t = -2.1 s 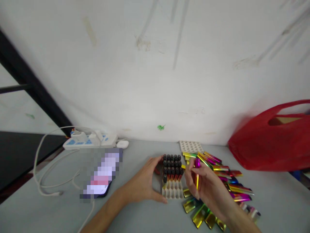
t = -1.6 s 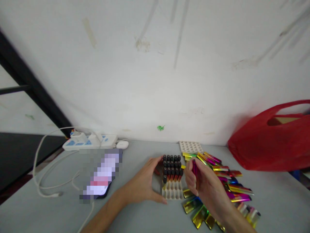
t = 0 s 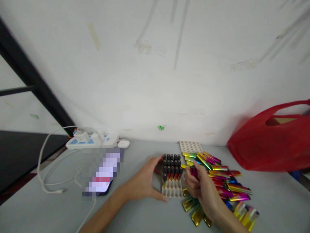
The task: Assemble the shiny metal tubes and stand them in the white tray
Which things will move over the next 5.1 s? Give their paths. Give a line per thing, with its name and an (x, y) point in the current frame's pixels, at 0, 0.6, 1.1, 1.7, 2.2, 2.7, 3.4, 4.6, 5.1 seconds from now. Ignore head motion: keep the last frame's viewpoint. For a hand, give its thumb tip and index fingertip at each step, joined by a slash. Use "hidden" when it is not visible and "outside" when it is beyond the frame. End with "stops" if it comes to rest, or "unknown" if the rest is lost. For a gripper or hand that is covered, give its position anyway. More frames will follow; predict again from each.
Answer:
magenta and gold metal tube: (194, 173) (193, 173) (191, 174) (171, 183) (170, 184) (169, 181) stops
teal and gold metal tube: (184, 166) (184, 166) (184, 166) (184, 166) (184, 166) (184, 166) (184, 166) (188, 174) (188, 178)
right hand: (191, 159)/(194, 183) (188, 163)/(194, 183) (193, 165)/(184, 175) (174, 185)/(171, 177) (173, 187)/(169, 177) (187, 167)/(185, 164) (200, 166)/(195, 166) (194, 166)/(193, 164) (192, 166)/(192, 165)

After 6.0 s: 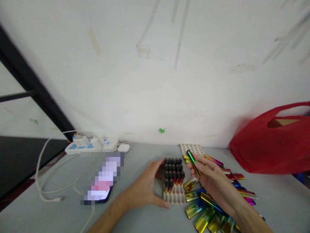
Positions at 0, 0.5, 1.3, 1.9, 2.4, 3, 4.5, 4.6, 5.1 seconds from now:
green and gold metal tube: (194, 163) (198, 171) (198, 176) (197, 176) (197, 177) (197, 174) (177, 189) (177, 189) (175, 187)
right hand: (195, 161)/(189, 156) (197, 159)/(198, 182) (194, 163)/(199, 186) (193, 164)/(198, 188) (191, 165)/(197, 187) (196, 160)/(190, 177) (174, 194)/(174, 187) (174, 194)/(174, 186) (193, 168)/(191, 167)

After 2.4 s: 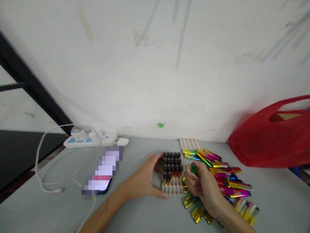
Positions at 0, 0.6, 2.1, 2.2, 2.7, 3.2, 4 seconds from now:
green and gold metal tube: (195, 170) (195, 168) (175, 182) (175, 182) (173, 179) stops
teal and gold metal tube: (185, 181) (185, 181) (185, 181) (185, 181) (185, 181) (189, 175) (188, 164)
right hand: (190, 159)/(195, 180) (194, 155)/(188, 171) (171, 187)/(172, 180) (171, 186)/(172, 179) (191, 161)/(189, 161) (185, 178)/(196, 173) (184, 163)/(189, 161)

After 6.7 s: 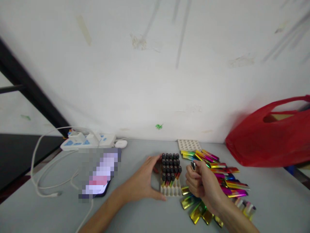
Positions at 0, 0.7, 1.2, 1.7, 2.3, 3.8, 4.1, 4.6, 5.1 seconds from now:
teal and gold metal tube: (194, 168) (193, 172) (178, 180) stops
blue and gold metal tube: (186, 190) (186, 190) (186, 190) (186, 190) (189, 188) (200, 162) (195, 164) (194, 170) (194, 169)
right hand: (191, 159)/(198, 179) (191, 159)/(188, 164) (179, 184)/(177, 179) (179, 175)/(179, 177) (187, 193)/(186, 186) (195, 151)/(196, 163) (191, 153)/(191, 170) (189, 160)/(195, 180) (192, 156)/(195, 179)

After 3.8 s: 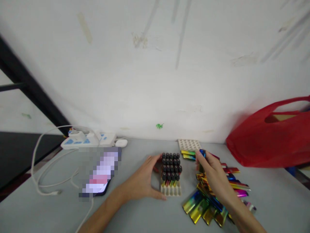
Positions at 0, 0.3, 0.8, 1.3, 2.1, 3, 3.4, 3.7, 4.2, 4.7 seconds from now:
blue and gold metal tube: (201, 162) (196, 164) (195, 169) (195, 168) (192, 170) (182, 177) (180, 178) stops
right hand: (195, 151)/(196, 163) (191, 153)/(191, 170) (190, 159)/(195, 180) (193, 155)/(195, 178) (190, 157)/(189, 178) (182, 175)/(184, 177) (182, 173)/(181, 173) (191, 159)/(189, 157) (194, 165)/(188, 160) (186, 161)/(186, 163)

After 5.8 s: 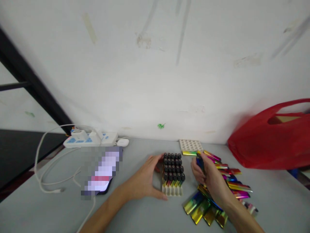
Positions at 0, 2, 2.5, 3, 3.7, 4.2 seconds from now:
blue and gold metal tube: (200, 164) hidden (197, 164) (179, 189) (170, 191) (166, 187)

